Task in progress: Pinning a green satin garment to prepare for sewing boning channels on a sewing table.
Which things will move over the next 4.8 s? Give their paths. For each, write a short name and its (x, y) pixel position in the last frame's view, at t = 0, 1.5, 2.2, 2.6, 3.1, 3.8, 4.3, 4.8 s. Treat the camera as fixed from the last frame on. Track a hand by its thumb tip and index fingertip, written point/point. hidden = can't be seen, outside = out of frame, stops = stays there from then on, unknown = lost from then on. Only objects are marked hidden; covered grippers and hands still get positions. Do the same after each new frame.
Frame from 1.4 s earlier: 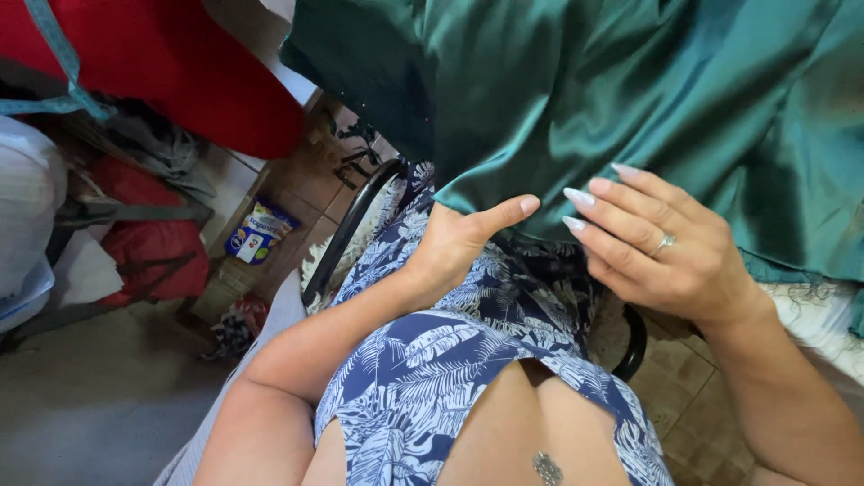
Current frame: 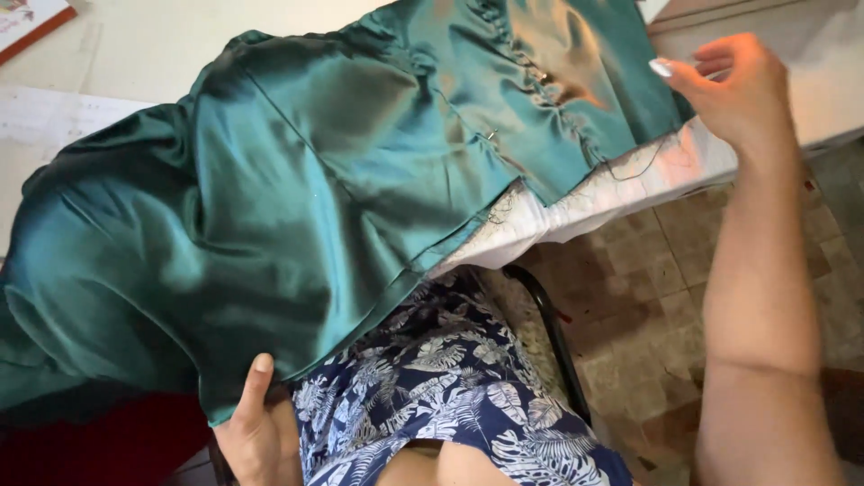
green satin garment: (290, 216) (265, 219) (278, 211) (269, 221) (238, 257) (168, 273) (168, 274) (173, 286)
left hand: (257, 358)/(233, 344) (277, 357)/(254, 359) (277, 360)/(250, 347) (268, 363)/(244, 341) (262, 365)/(247, 347) (227, 388)/(227, 365) (226, 388)/(223, 355) (226, 387)/(231, 368)
right hand: (658, 66)/(693, 63) (526, 154)/(535, 153) (560, 61)/(556, 48) (526, 21)/(546, 24) (81, 83)/(68, 75) outside outside outside

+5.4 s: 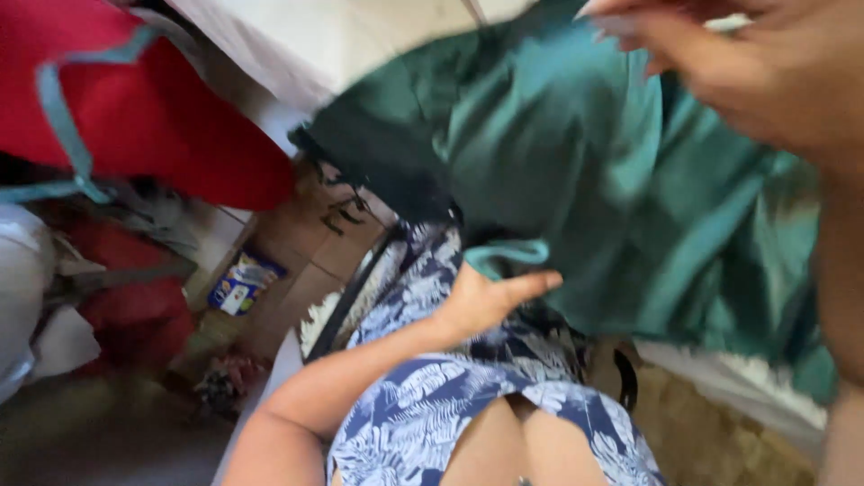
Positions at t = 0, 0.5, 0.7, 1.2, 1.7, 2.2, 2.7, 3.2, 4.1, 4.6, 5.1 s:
green satin garment: (621, 169) (602, 197) (595, 193) (587, 193) (584, 196) (588, 185) (590, 179) (589, 181) (591, 174) (595, 175) (599, 176)
sewing pin: hidden (562, 272) (562, 271) (549, 265) (551, 275) (548, 267) (548, 260) (547, 263) (537, 262) stops
left hand: (558, 277)/(544, 263) (553, 266)/(546, 238) (550, 262)/(539, 230) (546, 263)/(537, 236) (545, 267)/(537, 242) (542, 265)/(533, 236) (540, 262)/(527, 233) (539, 260)/(525, 239) (530, 255)/(519, 241) stops
right hand: (617, 12)/(606, 17) (572, 274)/(573, 274) (573, 275)/(574, 275) (563, 271)/(560, 269) (563, 281)/(559, 275) (562, 275)/(558, 269) (564, 274)/(559, 263) (561, 273)/(559, 267) (538, 268)/(546, 261) stops

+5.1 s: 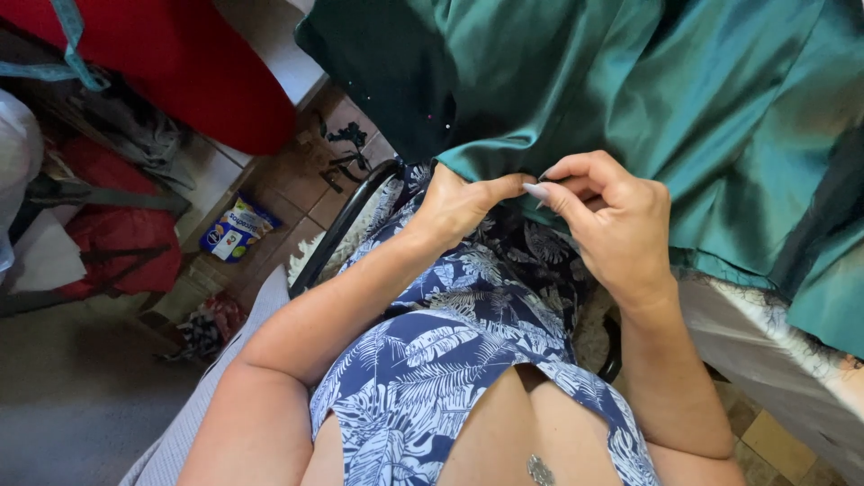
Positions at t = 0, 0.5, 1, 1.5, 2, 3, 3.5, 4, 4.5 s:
green satin garment: (621, 81) (623, 82) (614, 80) (605, 78) (603, 75) (606, 76) (603, 77) (597, 75) (642, 106)
sewing pin: (541, 178) (545, 184) (549, 190) (545, 194) (544, 191) (541, 197) (545, 196) stops
left hand: (531, 178)/(524, 165) (538, 184)/(531, 173) (535, 188)/(528, 163) (525, 183)/(519, 156) (520, 186)/(509, 162) (520, 190)/(510, 174) (519, 190)/(507, 172) (520, 190)/(513, 174) (529, 198)/(534, 176)
right hand: (535, 182)/(550, 178) (531, 187)/(558, 186) (547, 200)/(568, 202) (547, 201)/(560, 207) (547, 201)/(557, 207) (546, 203)/(558, 211) (553, 207)/(555, 207) (550, 198)/(579, 197) (687, 194)/(688, 181)

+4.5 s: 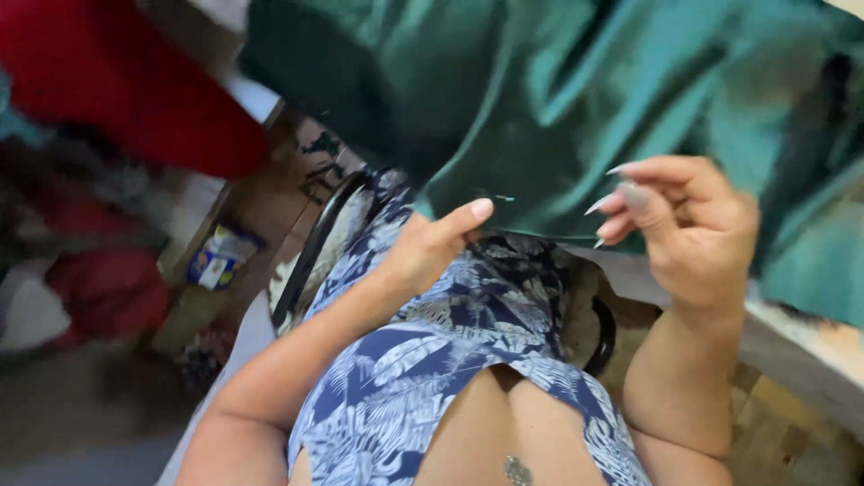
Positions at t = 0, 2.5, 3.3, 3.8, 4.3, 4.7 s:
green satin garment: (581, 101) (800, 98) (771, 65) (754, 45) (740, 37) (744, 34)
left hand: (484, 203)/(489, 180) outside unknown
right hand: (632, 185)/(633, 171) (859, 238)/(841, 204) outside outside outside outside

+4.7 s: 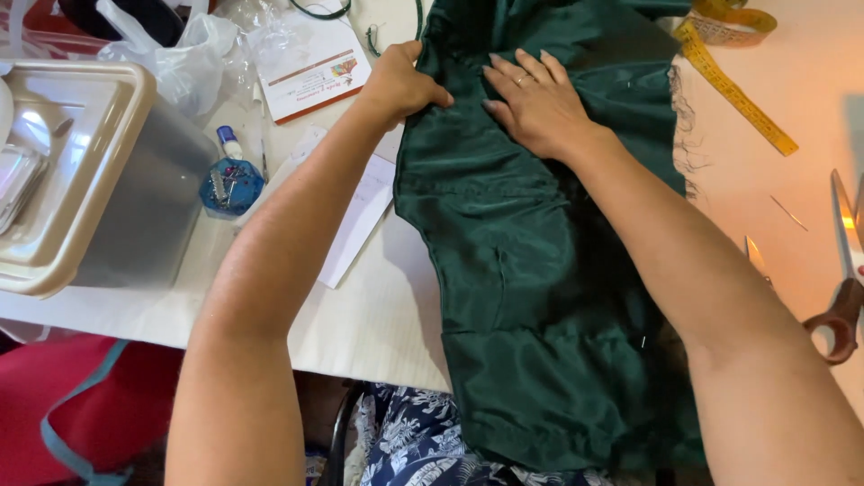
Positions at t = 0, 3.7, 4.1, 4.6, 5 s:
green satin garment: (540, 196) hidden (493, 251) (495, 267) (493, 266)
right hand: (488, 105)/(487, 67) (749, 209)/(761, 194) (777, 201)/(789, 178) (775, 196)/(785, 191) unknown

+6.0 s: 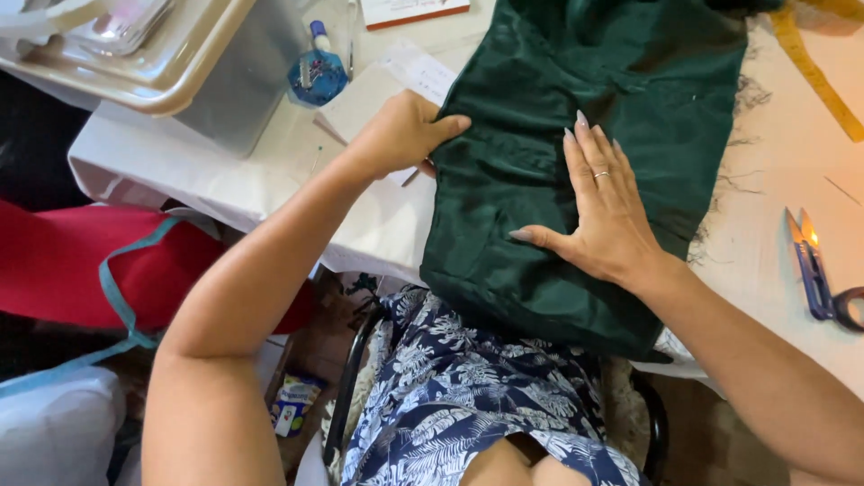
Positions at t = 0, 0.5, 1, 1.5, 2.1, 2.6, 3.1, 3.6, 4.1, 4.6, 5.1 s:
green satin garment: (567, 149) (577, 156) (583, 161) (564, 155) (530, 165) (529, 161) (516, 209) (527, 164) (527, 168) (520, 180) (500, 159)
green-headed sewing pin: (317, 153) (317, 153) (317, 153) (317, 153) (317, 153) hidden hidden hidden hidden hidden (480, 141)
left hand: (469, 123)/(430, 148) (461, 116)/(437, 133) (471, 117)/(458, 136) (474, 128)/(474, 143) (460, 113)/(459, 111) (435, 119)/(445, 104) (442, 122)/(441, 109) (464, 120)/(428, 149) (467, 116)/(433, 144) (451, 145)/(456, 138) (433, 144)/(442, 150)
right hand: (522, 234)/(569, 133) (521, 226)/(567, 133) (517, 229)/(571, 131) (519, 227)/(562, 134) (527, 220)/(558, 131) (336, 157)/(319, 149) (319, 144)/(310, 135) (434, 25)/(425, 33) (464, 52)/(453, 61) (500, 86)/(475, 100) (512, 128)/(490, 125)

